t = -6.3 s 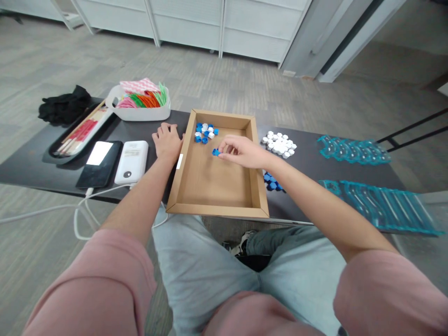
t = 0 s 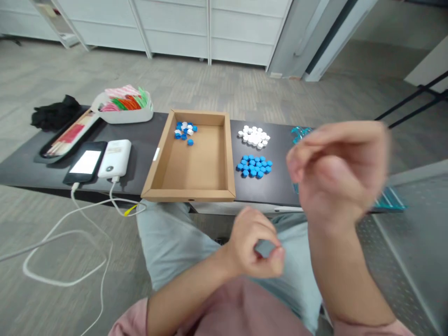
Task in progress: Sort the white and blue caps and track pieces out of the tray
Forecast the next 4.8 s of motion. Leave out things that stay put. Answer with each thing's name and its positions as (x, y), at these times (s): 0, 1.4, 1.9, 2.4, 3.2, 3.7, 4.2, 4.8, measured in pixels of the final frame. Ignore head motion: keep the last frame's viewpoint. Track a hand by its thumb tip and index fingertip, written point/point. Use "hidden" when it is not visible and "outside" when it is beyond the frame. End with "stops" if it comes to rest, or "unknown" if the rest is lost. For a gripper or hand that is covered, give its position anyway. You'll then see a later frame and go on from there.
blue cap: (190, 142) (278, 155) (266, 160) hidden hidden hidden hidden hidden
blue cap: (195, 129) (195, 129) (195, 129) (195, 129) (195, 129) (195, 129) (218, 165) (254, 182)
left hand: (282, 253)/(272, 253) (266, 278)/(264, 267) (268, 279)/(264, 268) (278, 275)/(265, 268) (273, 280)/(268, 270) (270, 273)/(267, 269) (273, 276)/(269, 267) (269, 279)/(266, 270)

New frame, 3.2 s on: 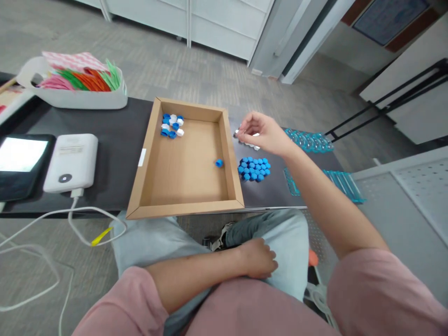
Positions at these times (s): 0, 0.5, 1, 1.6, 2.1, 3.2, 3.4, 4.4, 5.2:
blue cap: (219, 163) (219, 163) (219, 168) (253, 184) (242, 192) hidden hidden hidden hidden
left hand: (270, 277)/(265, 268) (267, 271)/(263, 267) (270, 274)/(265, 266) (266, 277)/(262, 268) (268, 274)/(263, 267) (267, 274)/(263, 266) (268, 273)/(262, 265) (268, 274)/(262, 264) (272, 265)/(265, 257)
right hand: (229, 141)/(240, 131) (218, 177)/(216, 175) (217, 180)/(223, 165) (250, 191)/(247, 181) (247, 196)/(239, 181) (242, 177)/(248, 157) (237, 183)/(240, 160) (273, 160)/(265, 146) (179, 137)/(174, 137)

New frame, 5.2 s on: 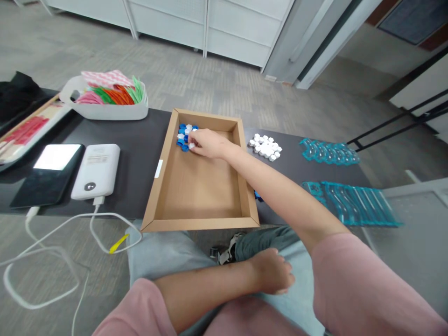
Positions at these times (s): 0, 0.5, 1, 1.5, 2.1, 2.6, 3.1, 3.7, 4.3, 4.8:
white cap: (191, 146) (289, 144) (282, 157) (276, 153) hidden hidden hidden hidden hidden hidden
white cap: (196, 132) (196, 132) (196, 132) (196, 132) (196, 132) (196, 132) (199, 139) (293, 144) (272, 155) hidden
left hand: (288, 291)/(280, 280) (284, 294)/(278, 283) (282, 292)/(275, 279) (283, 292)/(275, 280) (282, 291)/(276, 279) (282, 288)/(273, 279) (284, 286)/(276, 278) (282, 288)/(275, 280) (283, 288)/(277, 280) (283, 277)/(275, 272)
right hand: (194, 146)/(189, 147) (280, 143)/(283, 143) (282, 156)/(280, 160) (273, 150)/(280, 142) (249, 153)/(259, 132) (210, 134)/(206, 128) (200, 141)/(194, 140) (287, 149)/(287, 143) (275, 152)/(280, 143) (189, 149)/(186, 144)

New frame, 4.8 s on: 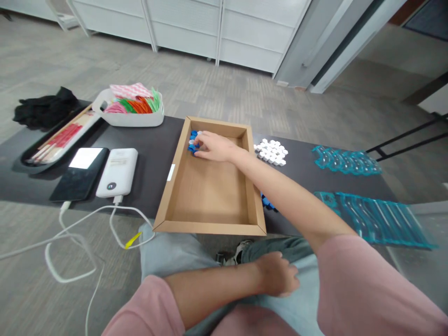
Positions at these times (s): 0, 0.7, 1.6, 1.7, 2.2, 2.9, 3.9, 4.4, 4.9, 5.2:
blue cap: (194, 151) (287, 169) hidden hidden hidden hidden hidden hidden hidden hidden
blue cap: (191, 147) (191, 147) (191, 147) (191, 147) (206, 185) (278, 179) hidden hidden hidden hidden
white cap: (191, 142) (191, 142) (191, 142) (191, 142) (191, 142) (191, 142) (191, 158) (257, 155) (298, 161) (288, 157)
blue cap: (198, 144) (198, 144) (198, 144) (198, 144) (198, 144) (198, 144) (199, 157) (203, 172) stops
right hand: (198, 154)/(196, 149) (281, 170)/(289, 168) (207, 152)/(205, 148) (196, 148)/(193, 146) (209, 186)/(204, 187) (275, 180)/(278, 177) (196, 161)/(192, 159) (252, 164)/(255, 153) (292, 159)/(303, 159) (284, 159)/(293, 154)

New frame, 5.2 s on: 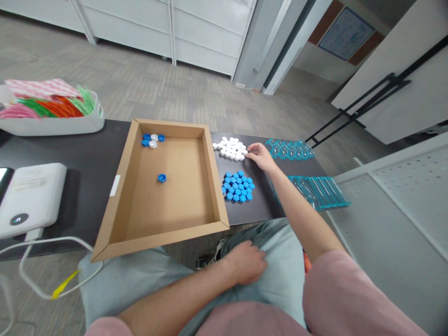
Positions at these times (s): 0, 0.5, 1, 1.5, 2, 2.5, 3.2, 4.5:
blue cap: (162, 178) (162, 178) (191, 178) (250, 169) (239, 175) hidden hidden hidden
white cap: (154, 137) (154, 137) (154, 137) (154, 137) (154, 137) (171, 144) (203, 157) (248, 156)
white cap: (153, 144) (153, 144) (153, 144) (153, 144) (153, 144) (154, 145) (156, 181) (156, 181)
left hand: (262, 275)/(257, 269) (261, 270)/(257, 268) (263, 271)/(259, 269) (263, 278)/(258, 271) (263, 275)/(257, 273) (264, 266)/(257, 269) (263, 270)/(258, 271) (263, 272)/(257, 270)
right hand: (243, 154)/(250, 149) (182, 169)/(179, 163) (190, 184)/(184, 181) (247, 172)/(254, 169) (241, 161)/(247, 159) (157, 151)/(151, 145) (195, 151)/(199, 155) (242, 149)/(248, 144)

